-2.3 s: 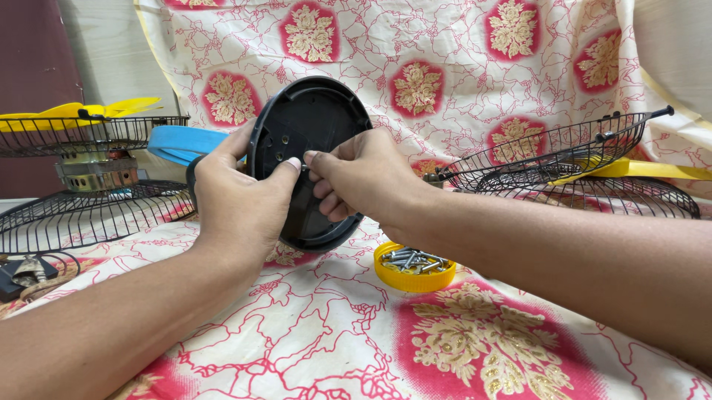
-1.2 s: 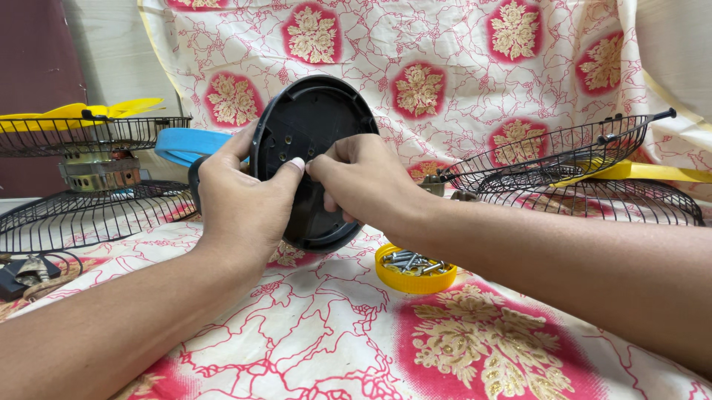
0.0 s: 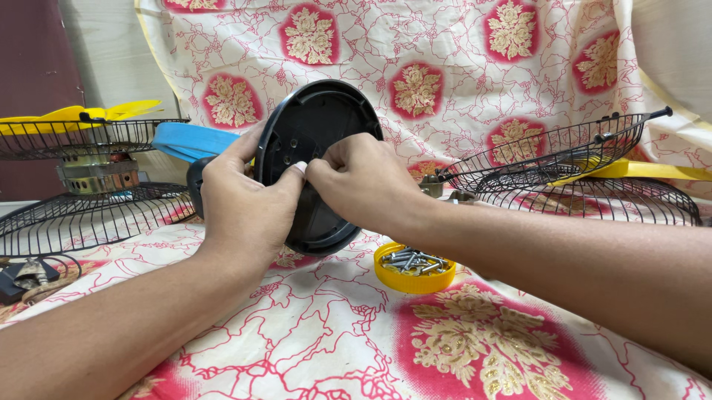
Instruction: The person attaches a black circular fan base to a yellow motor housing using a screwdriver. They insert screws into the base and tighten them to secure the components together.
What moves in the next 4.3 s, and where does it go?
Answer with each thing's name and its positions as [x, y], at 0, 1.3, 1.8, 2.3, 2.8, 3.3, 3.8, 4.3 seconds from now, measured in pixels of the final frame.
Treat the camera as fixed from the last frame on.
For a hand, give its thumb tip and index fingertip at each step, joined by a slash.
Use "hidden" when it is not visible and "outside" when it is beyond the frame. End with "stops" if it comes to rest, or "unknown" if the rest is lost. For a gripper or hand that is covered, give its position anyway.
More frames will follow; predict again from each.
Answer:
left hand: [298, 164]/[282, 120] [300, 165]/[279, 119] [302, 166]/[283, 119] [302, 169]/[290, 123] [303, 167]/[282, 125] [293, 168]/[276, 126] [287, 169]/[266, 140] [284, 171]/[265, 142]
right hand: [313, 166]/[332, 190] [316, 170]/[336, 184] [314, 169]/[332, 186] [313, 161]/[314, 190] [318, 175]/[316, 174] [339, 158]/[347, 187] [431, 216]/[427, 219] [484, 251]/[483, 232]

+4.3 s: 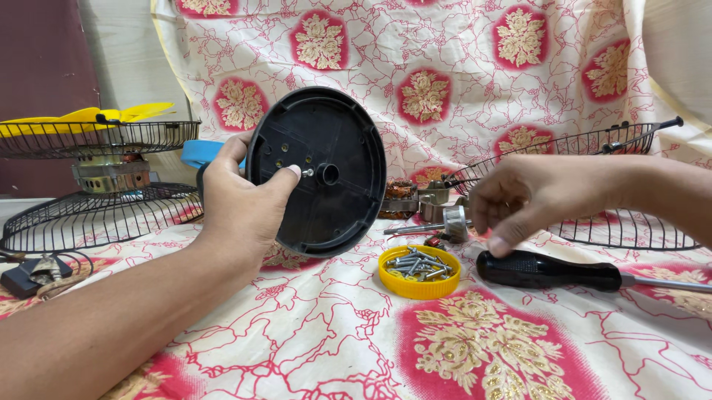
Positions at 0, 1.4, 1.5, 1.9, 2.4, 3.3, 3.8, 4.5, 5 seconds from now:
black round fan base with blue-rimmed housing: [316, 171] [293, 169] [296, 170] [297, 170] [293, 170] [289, 168] stops
black-handled screwdriver: [581, 274] [425, 155] [420, 163] [419, 165] [414, 174] [409, 178] [406, 176] [404, 188] [405, 183]
small silver screw: [307, 172] [290, 170] stops
left hand: [296, 170]/[278, 140] [279, 167]/[249, 137] [280, 167]/[250, 137] [282, 169]/[251, 137] [278, 170]/[248, 138] stops
right hand: [491, 256]/[491, 237] [473, 154]/[473, 133] [469, 166]/[462, 146] [467, 168]/[462, 150] [441, 185]/[450, 148] [448, 192]/[440, 175] [448, 192]/[444, 171] [438, 182]/[421, 188] [447, 167]/[432, 187]

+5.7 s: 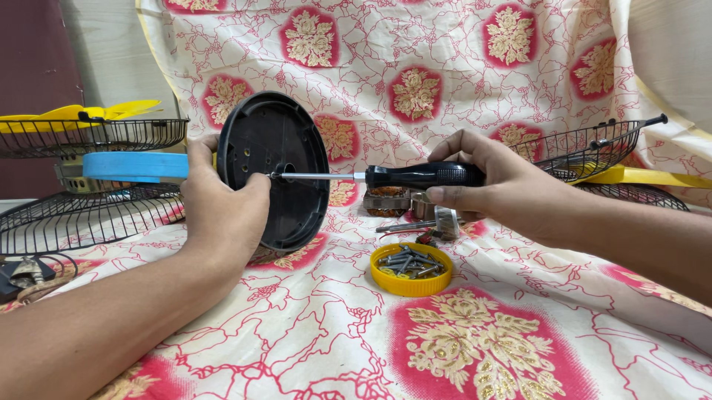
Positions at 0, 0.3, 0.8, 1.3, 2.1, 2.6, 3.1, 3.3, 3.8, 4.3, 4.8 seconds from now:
black round fan base with blue-rimmed housing: [275, 172] [277, 175] [280, 167] [291, 163] [306, 163] [313, 164] stops
black-handled screwdriver: [394, 177] [394, 179] [407, 188] [415, 205] [416, 230] [419, 238] [419, 238] [419, 238] [419, 238] [419, 238] hidden
small silver screw: [274, 176] [274, 177] [277, 170] [286, 165] [301, 169] hidden hidden hidden hidden [308, 166] hidden
left hand: [259, 177]/[230, 145] [260, 183]/[233, 144] [265, 177]/[232, 140] [274, 175]/[242, 139] [290, 176]/[254, 140] [299, 172]/[264, 140] stops
right hand: [425, 193]/[424, 169] [433, 169]/[424, 189] [439, 181]/[424, 186] [443, 205]/[433, 197] [440, 240]/[422, 216] [306, 166]/[333, 176] [309, 169]/[321, 164] [315, 171]/[321, 161] [314, 173]/[319, 155] [315, 173]/[316, 159] [312, 174]/[320, 163]

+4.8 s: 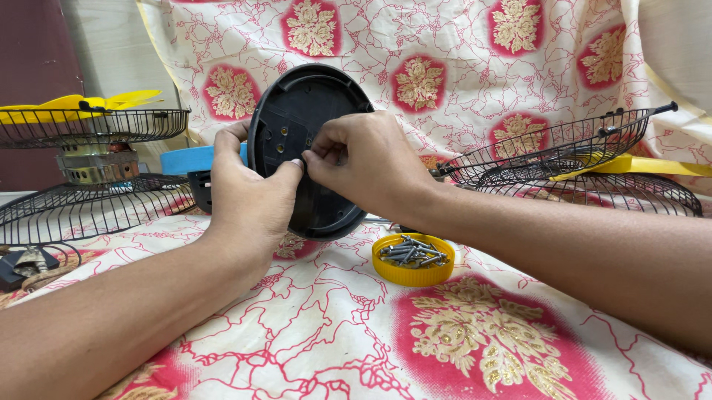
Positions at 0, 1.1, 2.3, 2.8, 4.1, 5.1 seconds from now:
right hand: [310, 162]/[318, 152] [312, 163]/[309, 150] [322, 173]/[326, 159] [310, 183]/[309, 171] [438, 254]/[427, 255] [427, 259]/[424, 256]

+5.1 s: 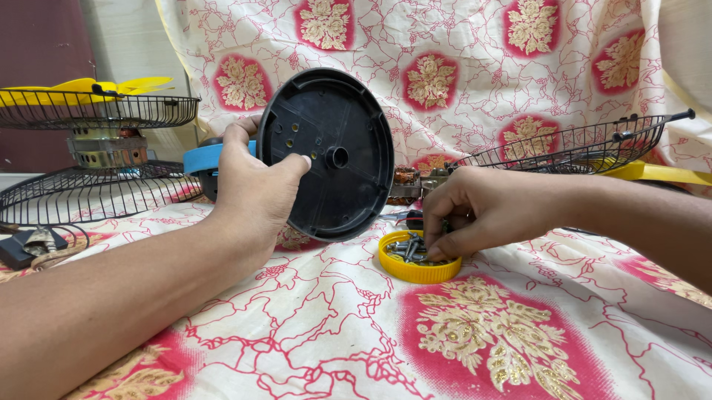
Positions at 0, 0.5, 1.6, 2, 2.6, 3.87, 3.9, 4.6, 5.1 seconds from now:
small silver screw: hidden hidden [347, 114] [346, 110] [348, 105] [292, 125] [292, 125] [303, 97] [294, 110]
left hand: [306, 162]/[271, 124] [304, 159]/[268, 121] [304, 164]/[280, 122] [307, 156]/[280, 120] [305, 150]/[285, 123] [305, 147]/[281, 115] [305, 147]/[281, 115] [304, 147]/[286, 119] [304, 147]/[288, 118]
right hand: [438, 258]/[434, 255] [441, 256]/[437, 256] [358, 116]/[354, 106] [357, 112]/[354, 102] [360, 108]/[356, 100] [300, 127]/[305, 110] [301, 127]/[306, 110] [311, 99]/[313, 80] [304, 115]/[305, 95]

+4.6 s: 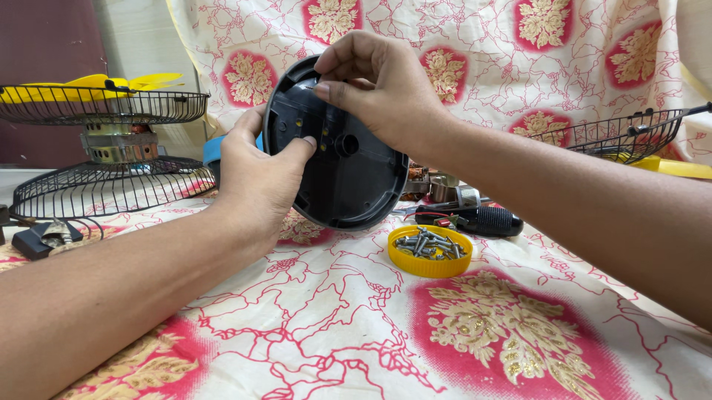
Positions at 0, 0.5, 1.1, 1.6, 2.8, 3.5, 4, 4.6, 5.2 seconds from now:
small silver screw: [311, 90] [302, 103] hidden hidden hidden hidden hidden hidden hidden
left hand: [312, 140]/[294, 112] [312, 140]/[296, 111] [316, 136]/[299, 111] [317, 136]/[297, 111] [322, 128]/[300, 111] [324, 129]/[301, 108] [327, 131]/[304, 107] [324, 130]/[304, 111] [322, 128]/[304, 111]
right hand: [319, 91]/[322, 72] [312, 107]/[313, 88] [307, 121]/[308, 108] [302, 114]/[316, 111] [308, 115]/[329, 134] [311, 125]/[329, 124] [314, 124]/[329, 123] [310, 120]/[325, 126] [310, 117]/[326, 125]

